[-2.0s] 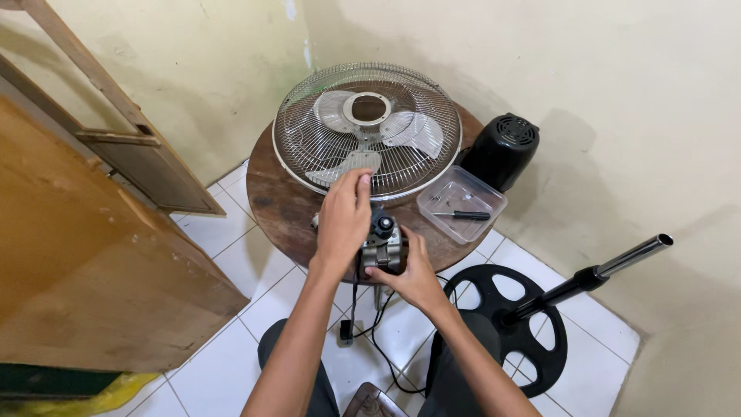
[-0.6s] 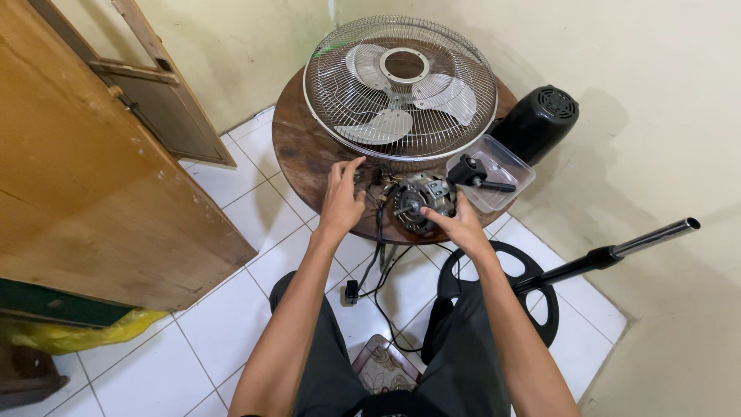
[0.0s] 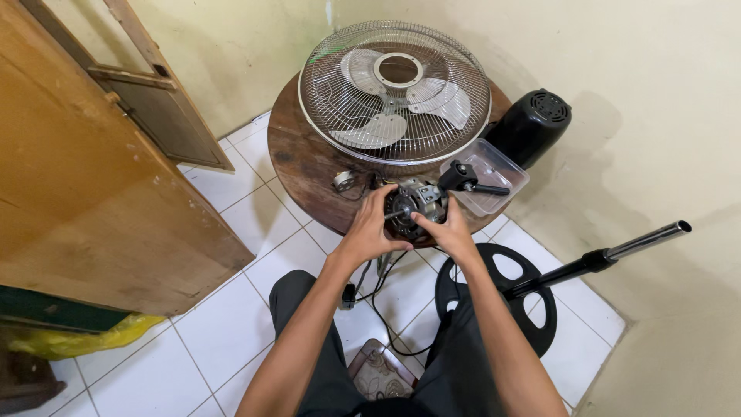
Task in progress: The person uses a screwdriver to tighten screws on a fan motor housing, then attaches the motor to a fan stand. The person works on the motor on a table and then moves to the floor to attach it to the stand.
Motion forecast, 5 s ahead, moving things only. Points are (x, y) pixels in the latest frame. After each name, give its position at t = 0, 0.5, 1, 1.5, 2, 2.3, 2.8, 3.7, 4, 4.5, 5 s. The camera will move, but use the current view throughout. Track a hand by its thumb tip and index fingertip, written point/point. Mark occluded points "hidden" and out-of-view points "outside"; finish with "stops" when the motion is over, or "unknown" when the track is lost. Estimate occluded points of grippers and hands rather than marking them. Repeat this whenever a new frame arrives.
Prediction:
metal fan motor with black bracket and cord: (416, 208) (413, 210) (431, 216) (447, 214) (511, 230) (570, 237) (642, 279) (640, 245) (649, 231) (643, 193) (665, 192)
left hand: (413, 250)/(395, 184) (417, 243)/(397, 181) (435, 257)/(414, 186) (442, 282)/(403, 199) (521, 301)/(484, 181) (598, 314)/(546, 180) (676, 353)/(625, 225) (664, 293)/(624, 188) (681, 281)/(635, 184) (686, 236)/(643, 150) (701, 239)/(687, 146)
right hand: (414, 215)/(431, 193) (415, 212)/(431, 194) (447, 219)/(451, 210) (482, 217)/(460, 210) (562, 237)/(518, 213) (636, 255)/(574, 228) (711, 309)/(638, 267) (709, 295)/(650, 261) (713, 279)/(648, 250) (671, 237)/outside (660, 243)/(718, 224)

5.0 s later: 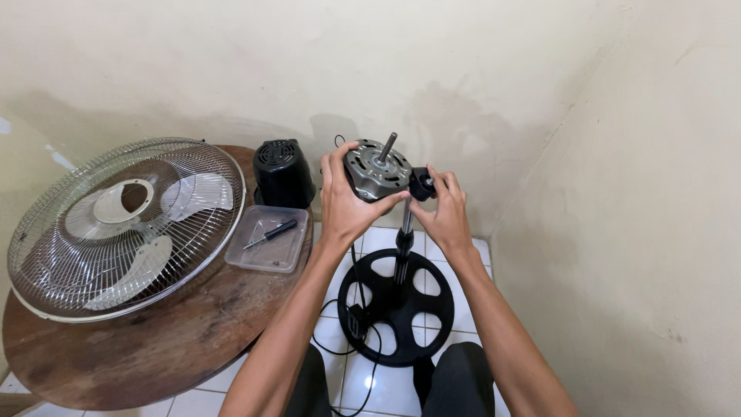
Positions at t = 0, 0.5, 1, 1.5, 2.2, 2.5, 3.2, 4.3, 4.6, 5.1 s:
metal fan motor with black bracket and cord: (376, 171) (378, 162) (396, 149) (407, 145) (415, 142) (424, 144) (429, 144) (426, 149) stops
left hand: (406, 194)/(352, 142) (404, 191)/(360, 130) (426, 179)/(394, 109) (437, 167)/(396, 109) (445, 166)/(416, 103) (449, 173)/(430, 106) (459, 159)/(418, 112) (452, 170)/(418, 118) (447, 179)/(426, 117) (444, 181)/(430, 120)
right hand: (409, 200)/(428, 165) (405, 203)/(413, 178) (412, 197)/(418, 195) (417, 193)/(417, 192) (415, 191)/(415, 189) (422, 194)/(415, 189) (421, 196)/(424, 179) (400, 208)/(424, 195) (407, 214)/(427, 190) (418, 210)/(422, 187)

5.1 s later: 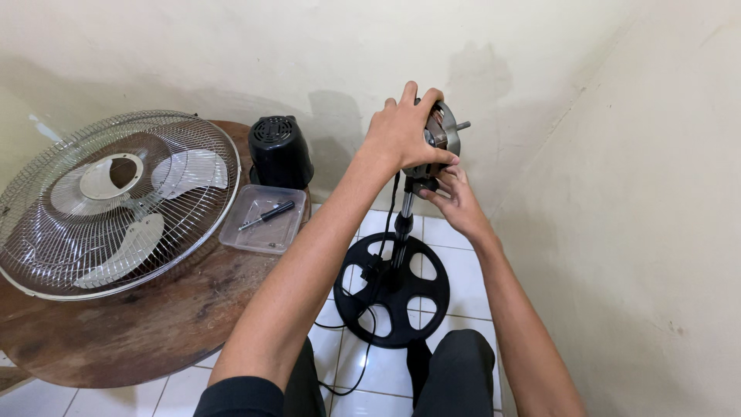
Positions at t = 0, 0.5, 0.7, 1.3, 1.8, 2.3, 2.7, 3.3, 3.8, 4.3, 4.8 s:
left hand: (450, 165)/(437, 100) (455, 167)/(448, 101) (447, 174)/(457, 102) (459, 164)/(438, 100) (458, 165)/(439, 101) (453, 165)/(440, 100) (451, 168)/(442, 104) (456, 169)/(443, 104) (454, 164)/(433, 104) stops
right hand: (422, 194)/(426, 171) (441, 179)/(418, 175) (442, 180)/(415, 176) (434, 169)/(409, 181) (428, 169)/(410, 179) (432, 169)/(412, 165) (429, 154)/(413, 158) (450, 176)/(436, 166) (436, 191)/(439, 187) (411, 197)/(423, 205) (409, 188)/(435, 177)

